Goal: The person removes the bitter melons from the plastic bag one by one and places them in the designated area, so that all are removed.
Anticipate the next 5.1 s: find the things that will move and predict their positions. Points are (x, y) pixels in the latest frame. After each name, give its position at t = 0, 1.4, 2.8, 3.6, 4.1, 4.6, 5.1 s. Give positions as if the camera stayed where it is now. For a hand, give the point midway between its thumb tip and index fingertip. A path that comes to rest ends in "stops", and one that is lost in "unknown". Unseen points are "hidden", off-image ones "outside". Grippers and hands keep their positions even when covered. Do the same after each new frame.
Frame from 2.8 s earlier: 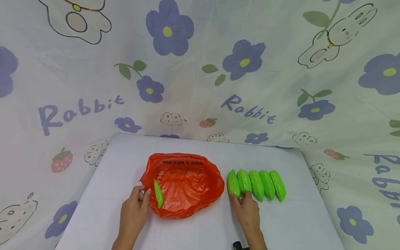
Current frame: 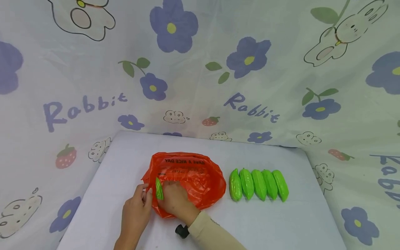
green bitter melon: (159, 191) (164, 187) (246, 198) (261, 214) (258, 214) stops
left hand: (142, 190) (143, 189) (147, 183) (141, 183) (142, 189) (146, 193) (146, 191)
right hand: (153, 198) (160, 194) (242, 206) (259, 223) (257, 223) stops

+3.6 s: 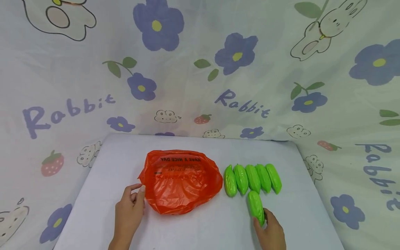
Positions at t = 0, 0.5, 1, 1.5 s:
left hand: (135, 186) (135, 191) (140, 195) (140, 193)

